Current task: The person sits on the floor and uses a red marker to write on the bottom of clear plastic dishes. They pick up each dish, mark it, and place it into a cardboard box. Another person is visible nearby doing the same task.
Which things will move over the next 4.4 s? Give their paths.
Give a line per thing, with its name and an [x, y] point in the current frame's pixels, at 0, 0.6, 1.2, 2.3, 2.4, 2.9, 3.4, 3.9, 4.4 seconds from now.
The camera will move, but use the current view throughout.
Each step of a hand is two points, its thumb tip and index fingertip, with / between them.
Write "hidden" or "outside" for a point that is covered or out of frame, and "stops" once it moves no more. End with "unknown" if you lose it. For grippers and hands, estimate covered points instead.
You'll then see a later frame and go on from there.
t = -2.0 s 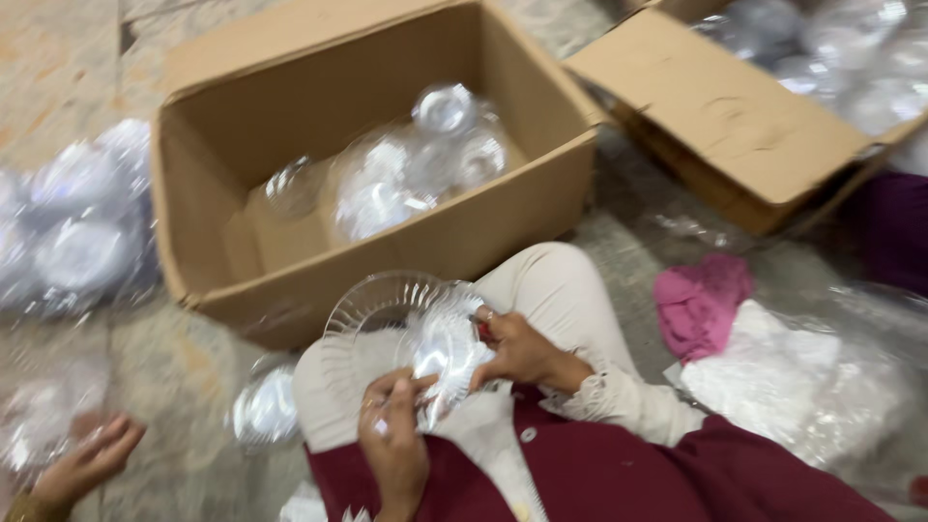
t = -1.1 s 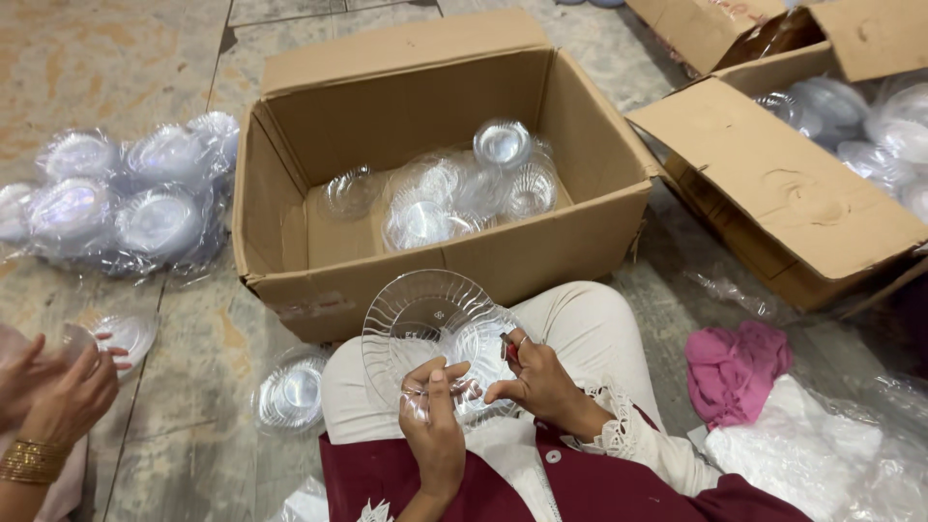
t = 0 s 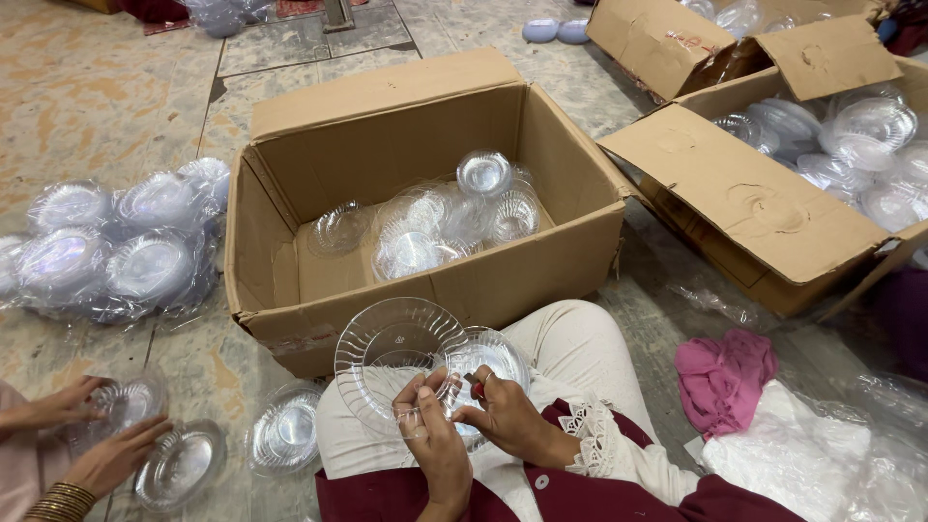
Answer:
red-handled marking tool: [477, 389] [461, 398] [505, 352] [898, 329] [903, 320] hidden hidden hidden hidden
clear fluted plastic plate: [402, 365] [392, 363] [438, 388] [384, 362] [384, 359] [377, 359] [382, 359] [384, 365] [391, 363]
left hand: [424, 393]/[427, 379] [417, 391]/[420, 377] [398, 401]/[418, 409] [398, 393]/[402, 382] [396, 388]/[400, 377] [385, 393]/[390, 379] [380, 395]/[384, 382] [377, 395]/[383, 385] [388, 393]/[391, 383]
right hand: [453, 419]/[475, 385] [443, 410]/[454, 386] [483, 362]/[488, 366] outside/[897, 238] outside/[872, 282] [537, 313]/[529, 290] [458, 387]/[459, 328] [454, 398]/[461, 351] [460, 400]/[475, 354]

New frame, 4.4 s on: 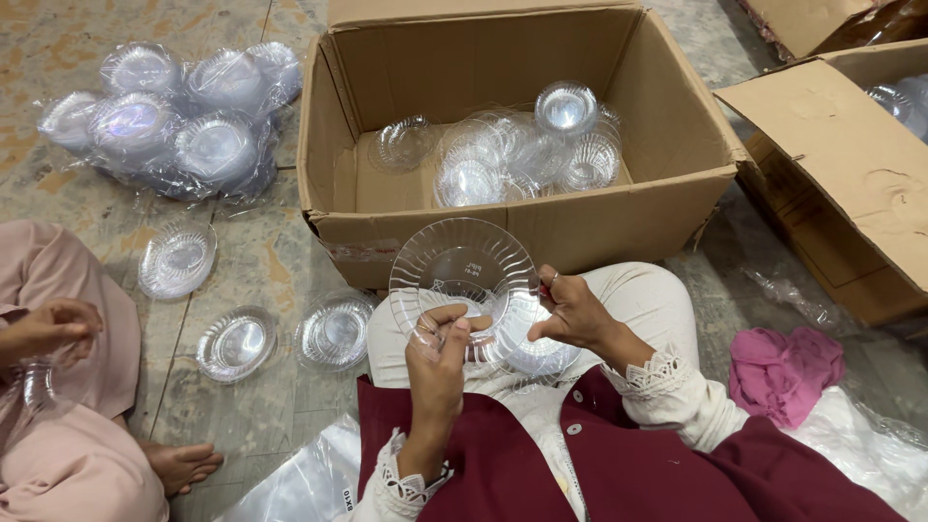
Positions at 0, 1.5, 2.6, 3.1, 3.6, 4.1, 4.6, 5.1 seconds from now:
red-handled marking tool: hidden [533, 281] [544, 274] [534, 272] [532, 264] [510, 282] [600, 251] [559, 283]
clear fluted plastic plate: [464, 290] [444, 256] [472, 242] [464, 234] [457, 234] [421, 236] [503, 282] [467, 264]
left hand: [461, 319]/[463, 310] [469, 283]/[466, 271] [488, 268]/[487, 257] [485, 255]/[482, 242] [483, 249]/[477, 240] [462, 254]/[459, 247] [492, 300]/[493, 298] [477, 290]/[480, 278]
right hand: [529, 341]/[547, 298] [501, 318]/[529, 275] [515, 294]/[540, 275] [508, 282]/[530, 266] [504, 272]/[527, 259] [498, 282]/[498, 283] [571, 266]/[582, 238] [541, 282]/[539, 278]

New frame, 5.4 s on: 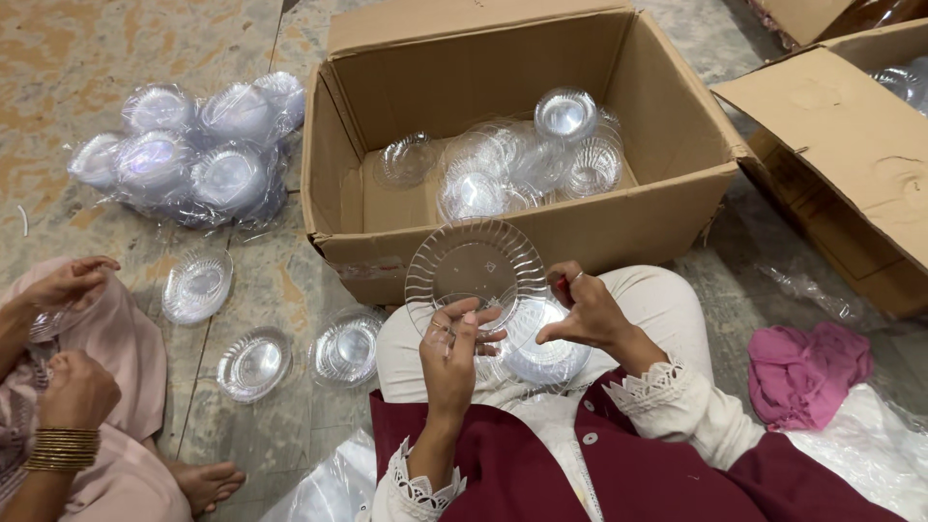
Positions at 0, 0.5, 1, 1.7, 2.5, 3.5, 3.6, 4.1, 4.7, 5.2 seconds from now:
red-handled marking tool: [563, 287] [560, 295] [552, 301] [591, 297] [559, 311] [508, 298] stops
clear fluted plastic plate: [476, 284] [479, 281] [476, 274] [498, 284] [350, 349] [350, 349] [353, 347] [332, 345] [323, 371] [312, 400]
stack of clear plastic plates: [348, 349] [348, 349] [348, 349] [348, 349] [348, 349] [348, 349] [351, 348] [330, 346] [321, 373] [312, 402]
left hand: [468, 316]/[474, 306] [474, 318]/[480, 306] [475, 314]/[478, 301] [463, 311]/[485, 308] [279, 371]/[292, 367] [184, 270]/[174, 264] [198, 298]/[187, 285] [211, 320]/[220, 309] [152, 313]/[163, 300] [153, 313]/[167, 301]
right hand: [533, 340]/[552, 275] [545, 328]/[550, 292] [531, 328]/[547, 299] [565, 282]/[569, 292] [542, 324]/[549, 321] [493, 311]/[504, 302] stops

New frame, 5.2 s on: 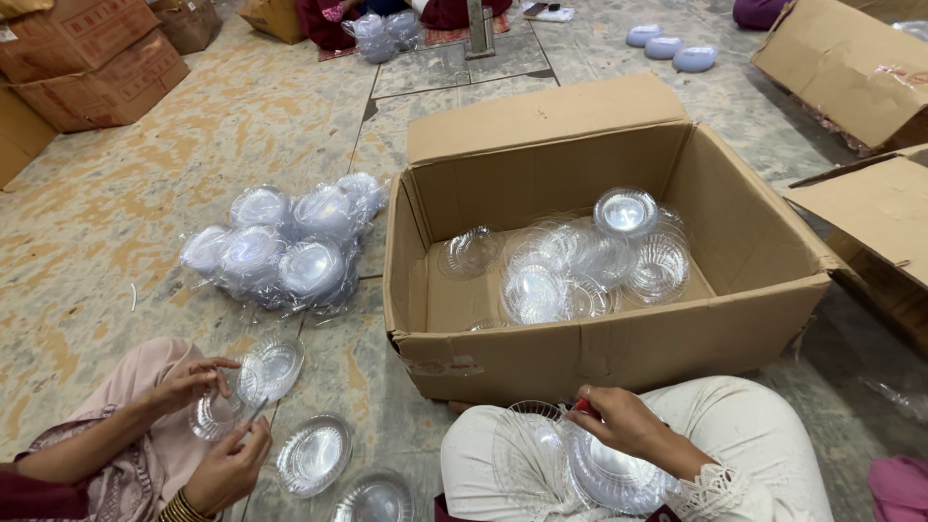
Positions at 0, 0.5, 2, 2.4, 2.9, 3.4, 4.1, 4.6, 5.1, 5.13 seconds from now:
red-handled marking tool: [581, 406] [655, 434] [675, 381] [657, 366] [725, 384] [657, 392] [673, 379] [669, 366] [648, 372] [647, 371]
clear fluted plastic plate: [531, 447] [536, 448] [519, 389] [525, 364] [520, 366] [486, 371] [481, 375] [491, 376] stops
left hand: [247, 408]/[260, 397] [267, 419]/[266, 414] [522, 415]/[524, 401] [529, 395]/[536, 380] [520, 388]/[524, 375] [493, 400]/[494, 384] [487, 405]/[487, 388] [492, 403]/[496, 390] stops
right hand: [571, 416]/[586, 411] [612, 457]/[612, 418] [648, 373]/[646, 383] [662, 354]/[634, 345] [678, 357]/[692, 326] [644, 335]/[631, 340] [647, 345]/[637, 328] [639, 349]/[639, 331] [626, 362]/[622, 338] [626, 361]/[622, 338]

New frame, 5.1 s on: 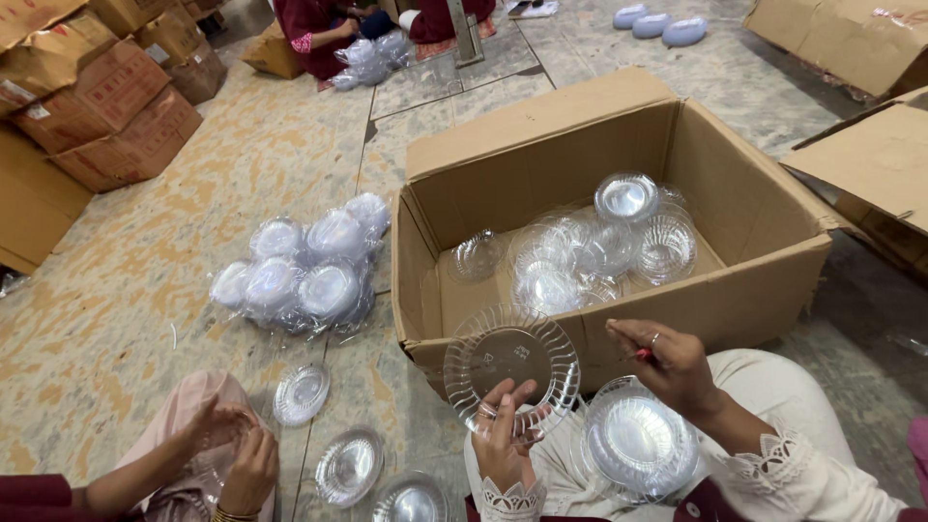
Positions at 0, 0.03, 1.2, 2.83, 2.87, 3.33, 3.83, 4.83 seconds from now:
red-handled marking tool: [642, 354] [642, 354] [643, 369] [681, 377] [683, 379] [715, 390] [753, 402] [709, 408]
clear fluted plastic plate: [510, 376] [510, 375] [536, 372] hidden hidden hidden hidden [600, 416]
left hand: [504, 399]/[507, 386] [504, 399]/[508, 386] [519, 403]/[529, 383] unknown
right hand: [621, 347]/[614, 324] [621, 346]/[614, 324] [629, 321]/[611, 318] [662, 381]/[659, 386] [665, 384]/[663, 390] [675, 434]/[679, 433] [717, 401]/[714, 408] [702, 477]/[694, 403]

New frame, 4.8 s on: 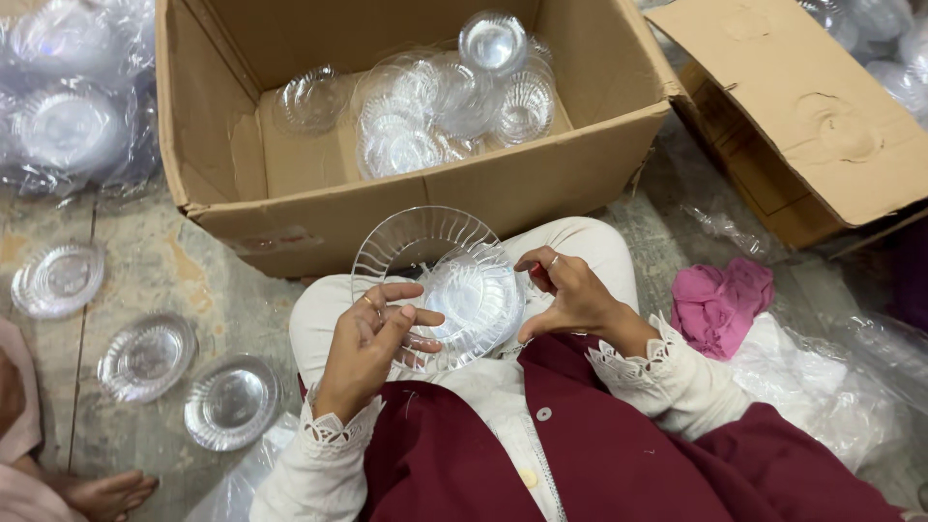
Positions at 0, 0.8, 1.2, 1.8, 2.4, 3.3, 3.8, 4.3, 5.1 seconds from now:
red-handled marking tool: [536, 271] [510, 282] [520, 270] [492, 287] [543, 257] [539, 295] [537, 300] [528, 301] [526, 295]
clear fluted plastic plate: [429, 286] [423, 258] [430, 254] [409, 245] [452, 246] [448, 289] [448, 291] [438, 277] [441, 258]
left hand: [407, 308]/[417, 294] [407, 292]/[411, 274] [415, 292]/[416, 274] [412, 286]/[408, 266] [434, 289]/[431, 256] [422, 319]/[433, 306] [428, 328]/[434, 311] [421, 323]/[426, 302] [429, 302]/[431, 281]
right hand: [520, 335]/[523, 267] [486, 328]/[504, 281] [485, 328]/[519, 274] [463, 317]/[493, 290] [511, 249]/[516, 261] [508, 362]/[528, 295] [514, 363]/[529, 303] [505, 354]/[522, 300] [496, 340]/[523, 297]

